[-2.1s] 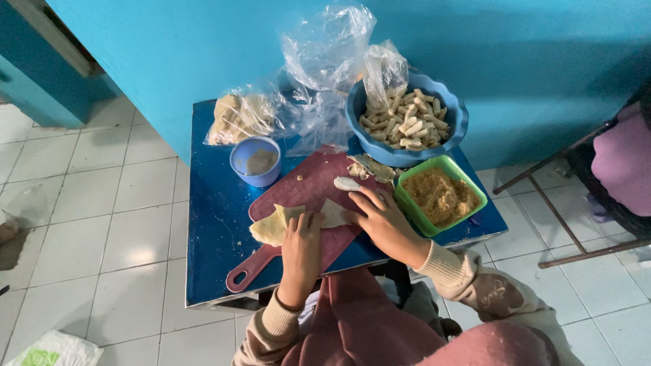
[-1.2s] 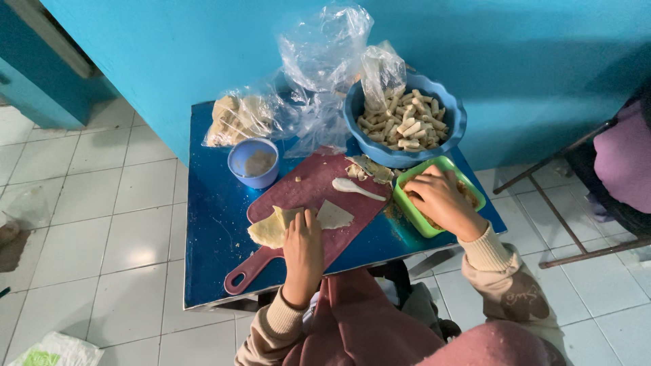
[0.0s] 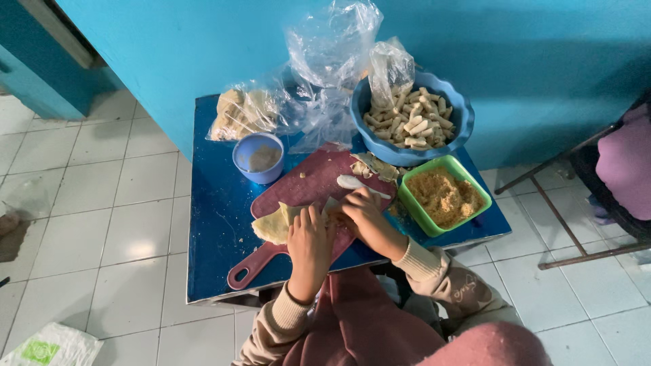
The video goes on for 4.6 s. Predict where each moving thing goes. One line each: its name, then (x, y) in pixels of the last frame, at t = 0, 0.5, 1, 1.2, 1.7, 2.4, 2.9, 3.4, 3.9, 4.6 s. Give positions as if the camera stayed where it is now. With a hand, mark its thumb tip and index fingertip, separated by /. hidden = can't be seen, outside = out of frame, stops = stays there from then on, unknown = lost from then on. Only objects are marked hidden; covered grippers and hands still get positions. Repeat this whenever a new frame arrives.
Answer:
left hand: (332, 224)/(317, 209) (332, 225)/(317, 206) (331, 222)/(316, 205) (329, 220)/(316, 203) (329, 220)/(329, 217) (331, 220)/(328, 218) (333, 225)/(328, 220) (334, 222)/(324, 216) (328, 212)/(321, 206) (326, 215)/(325, 210)
right hand: (341, 222)/(331, 214) (331, 217)/(332, 210) (335, 215)/(337, 208) (346, 206)/(347, 201) (348, 214)/(355, 206) (343, 222)/(341, 213) (346, 230)/(336, 218) (342, 218)/(341, 211) (339, 213)/(338, 208) (341, 214)/(335, 203)

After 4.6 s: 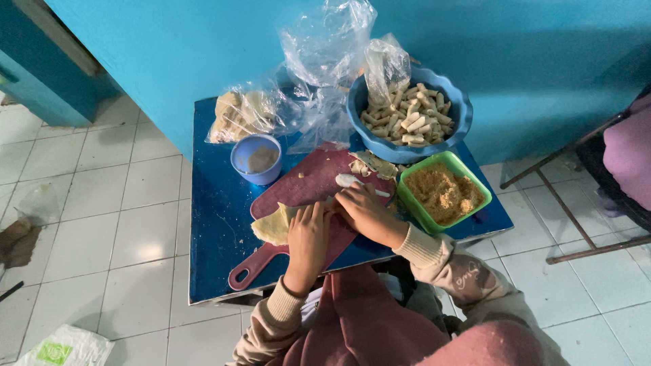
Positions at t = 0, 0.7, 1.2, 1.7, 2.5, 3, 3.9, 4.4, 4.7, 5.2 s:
white plastic spoon: (349, 180) (349, 180) (349, 180) (350, 181) (347, 173) (336, 193) (338, 194) (332, 181) (321, 190) (322, 180)
blue plastic cup of paste: (257, 160) (257, 160) (257, 160) (257, 160) (257, 160) (257, 160) (257, 160) (257, 160) (259, 154) (296, 167)
thin pastry wrapper: hidden hidden (300, 219) (329, 207) (346, 206) (339, 209) (337, 212) stops
left hand: (327, 214)/(326, 209) (312, 216)/(308, 191) (293, 207)/(286, 201) (321, 208)/(322, 200) (337, 210)/(339, 200) (324, 223)/(329, 209) (323, 220)/(328, 208) (299, 203)/(281, 172) (282, 169)/(223, 132) (310, 189)/(274, 150)
right hand: (343, 212)/(337, 201) (333, 205)/(323, 187) (334, 211)/(334, 206) (363, 181)/(354, 166) (360, 188)/(355, 177) (353, 211)/(340, 195) (353, 210)/(340, 192) (355, 195)/(335, 178) (343, 206)/(328, 189) (348, 195)/(333, 178)

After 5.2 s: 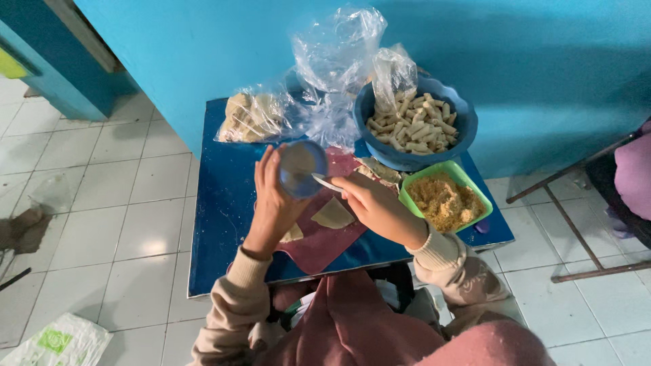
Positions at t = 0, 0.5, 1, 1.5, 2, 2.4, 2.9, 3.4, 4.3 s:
white plastic spoon: (325, 183) hidden hidden hidden (333, 197) (335, 197) (337, 198) stops
blue plastic cup of paste: (300, 169) (317, 200) (325, 200) (325, 197) (309, 188) (331, 193) (322, 191) (323, 194) (289, 174)
left hand: (313, 192)/(280, 152) (330, 223)/(310, 192) (328, 227)/(321, 199) (324, 223)/(331, 207) (321, 212)/(300, 183) (328, 219)/(335, 198) (324, 221)/(306, 176) (327, 219)/(322, 187) (301, 197)/(272, 156)
right hand: (350, 200)/(336, 182) (331, 208)/(324, 195) (338, 217)/(326, 205) (334, 211)/(329, 216) (358, 199)/(339, 198) (338, 210)/(328, 211) (358, 200)/(345, 206) (348, 210)/(334, 198) (361, 201)/(351, 190)

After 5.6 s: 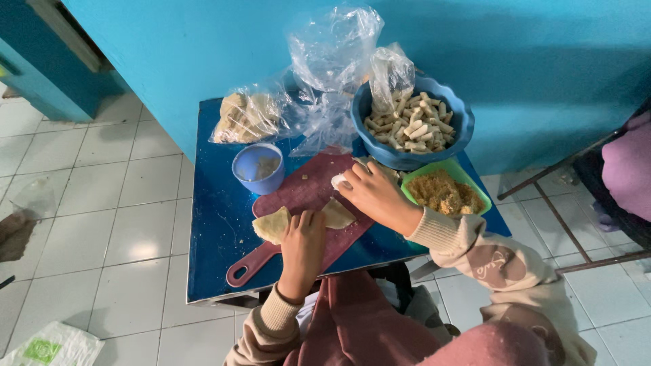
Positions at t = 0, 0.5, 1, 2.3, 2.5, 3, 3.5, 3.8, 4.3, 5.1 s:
white plastic spoon: (340, 181) (332, 194) (352, 189) stops
left hand: (322, 225)/(322, 219) (324, 226)/(324, 219) (322, 232)/(323, 221) (322, 221)/(315, 214) (324, 223)/(315, 210) (331, 224)/(315, 208) (335, 226)/(316, 207) (335, 226)/(318, 204) (334, 220)/(326, 212) (335, 226)/(336, 220)
right hand: (354, 193)/(348, 185) (346, 210)/(337, 198) (371, 210)/(358, 195) (417, 193)/(420, 194) (427, 184)/(431, 186) (336, 214)/(337, 208) (336, 220)/(339, 213) (335, 219)/(336, 209) (354, 216)/(351, 203) (346, 212)/(347, 205)

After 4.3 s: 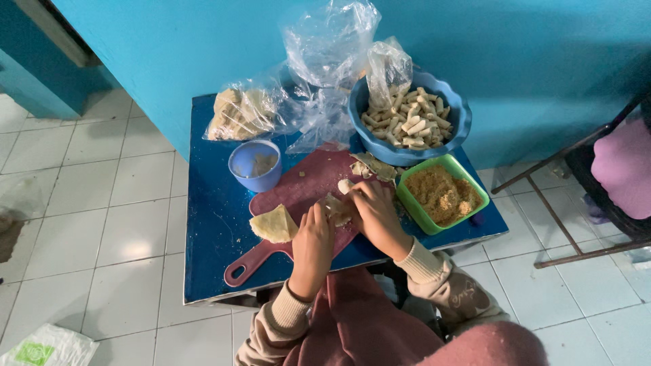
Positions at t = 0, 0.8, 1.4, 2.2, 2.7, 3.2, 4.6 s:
thin pastry wrapper: (336, 210) (334, 208) (331, 206) (330, 206) (330, 205) (333, 210) (324, 202)
left hand: (332, 216)/(323, 209) (333, 223)/(333, 217) (331, 230)/(331, 220) (327, 210)/(323, 203) (331, 217)/(325, 204) (326, 223)/(329, 205) (277, 219)/(278, 202)
right hand: (352, 212)/(348, 200) (343, 209)/(344, 201) (340, 215)/(336, 205) (343, 214)/(339, 202) (343, 220)/(338, 208) (345, 222)/(341, 211) (333, 205)/(322, 187)

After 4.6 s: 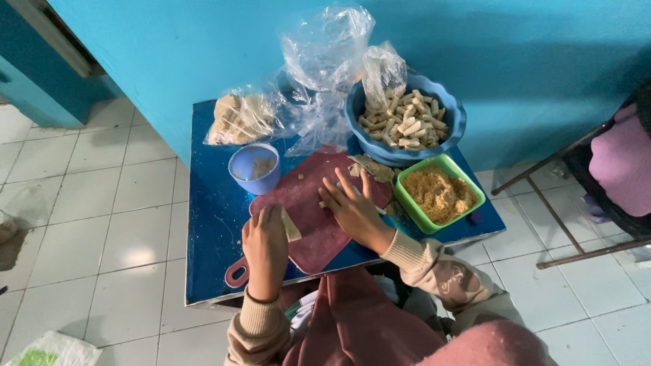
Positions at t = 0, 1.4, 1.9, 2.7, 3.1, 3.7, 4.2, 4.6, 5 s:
white plastic spoon: (347, 188) (347, 188) (344, 188) (339, 189) (330, 183) (339, 177) (339, 194) (333, 196) (340, 183)
thin pastry wrapper: hidden (278, 218) (254, 204) (274, 212) (280, 202) (329, 216) stops
left hand: (277, 221)/(278, 205) (270, 222)/(265, 223) (243, 202)/(238, 201) (268, 210)/(263, 208) (270, 203)/(266, 199) (314, 208)/(307, 208) (317, 220)/(313, 216) stops
right hand: (333, 207)/(321, 189) (301, 245)/(281, 228) (350, 196)/(351, 185) (344, 194)/(347, 193) (344, 190)/(340, 193) (349, 185)/(345, 177) (352, 207)/(339, 201) (346, 210)/(333, 203) (356, 196)/(352, 186)

